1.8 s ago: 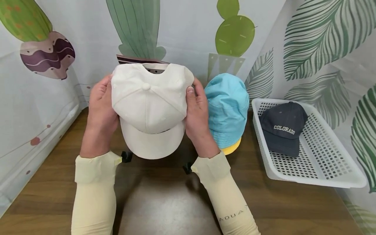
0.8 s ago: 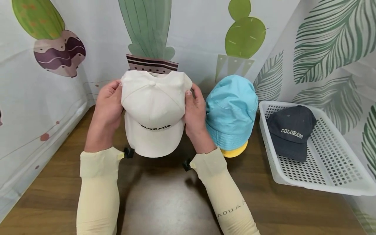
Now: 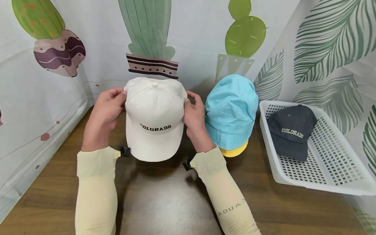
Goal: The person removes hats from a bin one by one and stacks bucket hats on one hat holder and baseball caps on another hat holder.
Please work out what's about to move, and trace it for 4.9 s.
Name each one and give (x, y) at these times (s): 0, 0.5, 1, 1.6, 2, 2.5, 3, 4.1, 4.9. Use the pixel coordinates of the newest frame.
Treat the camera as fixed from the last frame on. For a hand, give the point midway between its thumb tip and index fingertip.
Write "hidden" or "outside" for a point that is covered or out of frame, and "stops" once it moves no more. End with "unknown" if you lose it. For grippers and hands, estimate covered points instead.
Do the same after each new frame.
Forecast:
left hand: (126, 91) (127, 97) (129, 103) (129, 103) (128, 104) (127, 103) (126, 100) (126, 92) (140, 92)
right hand: (182, 95) (182, 99) (182, 105) (182, 107) (182, 107) (183, 107) (183, 105) (184, 95) (187, 91)

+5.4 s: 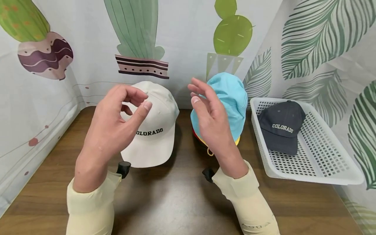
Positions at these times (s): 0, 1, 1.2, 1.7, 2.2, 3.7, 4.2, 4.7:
left hand: (144, 101) (172, 110) (178, 112) (200, 117) (221, 124) (260, 164) (270, 170) (272, 170)
right hand: (189, 89) (202, 89) (206, 90) (219, 90) (234, 87) (304, 81) (308, 83) (307, 84)

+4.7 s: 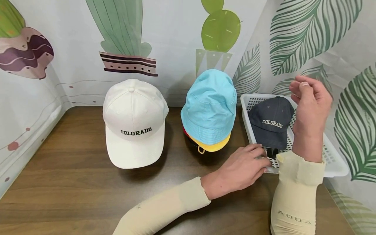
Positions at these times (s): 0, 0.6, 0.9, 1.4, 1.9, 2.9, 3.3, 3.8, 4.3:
dark gray COLORADO baseball cap: (271, 121) (271, 121) (271, 121) (271, 121) (269, 121) (270, 128) (271, 130) (271, 128) (271, 124)
right hand: (295, 80) (288, 83) (289, 82) (291, 87) (279, 94) (277, 101) (273, 105) (274, 104) (277, 98)

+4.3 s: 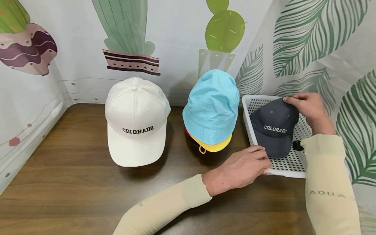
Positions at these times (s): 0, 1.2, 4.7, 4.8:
dark gray COLORADO baseball cap: (274, 125) (284, 113) hidden (285, 121)
left hand: (262, 169) (263, 169) (234, 179) (234, 175)
right hand: (279, 100) (305, 95) unknown

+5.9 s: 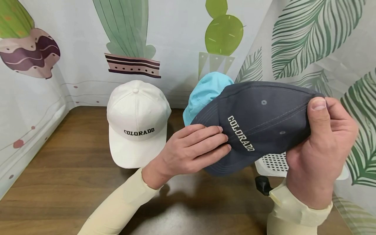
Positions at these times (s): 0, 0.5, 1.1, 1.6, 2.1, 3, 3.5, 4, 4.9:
dark gray COLORADO baseball cap: (256, 126) (251, 121) (243, 113) (237, 101) (238, 83) (247, 89) (245, 91) (241, 80) (227, 80)
left hand: (219, 143) (211, 137) (200, 130) (184, 122) (182, 118) (193, 122) (195, 120) (183, 113) (170, 107)

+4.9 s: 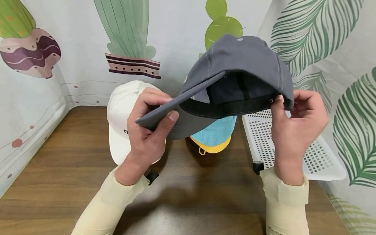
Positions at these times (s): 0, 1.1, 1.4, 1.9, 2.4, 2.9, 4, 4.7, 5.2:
dark gray COLORADO baseball cap: (226, 81) (227, 81) (227, 80) (223, 83) (214, 93) (216, 91) (218, 111) (197, 112) (183, 110)
left hand: (170, 106) (169, 108) (169, 110) (169, 114) (175, 118) (191, 125) (162, 96) (149, 85) (132, 76)
right hand: (279, 99) (278, 97) (276, 98) (271, 97) (263, 107) (260, 94) (260, 94) (233, 89) (217, 86)

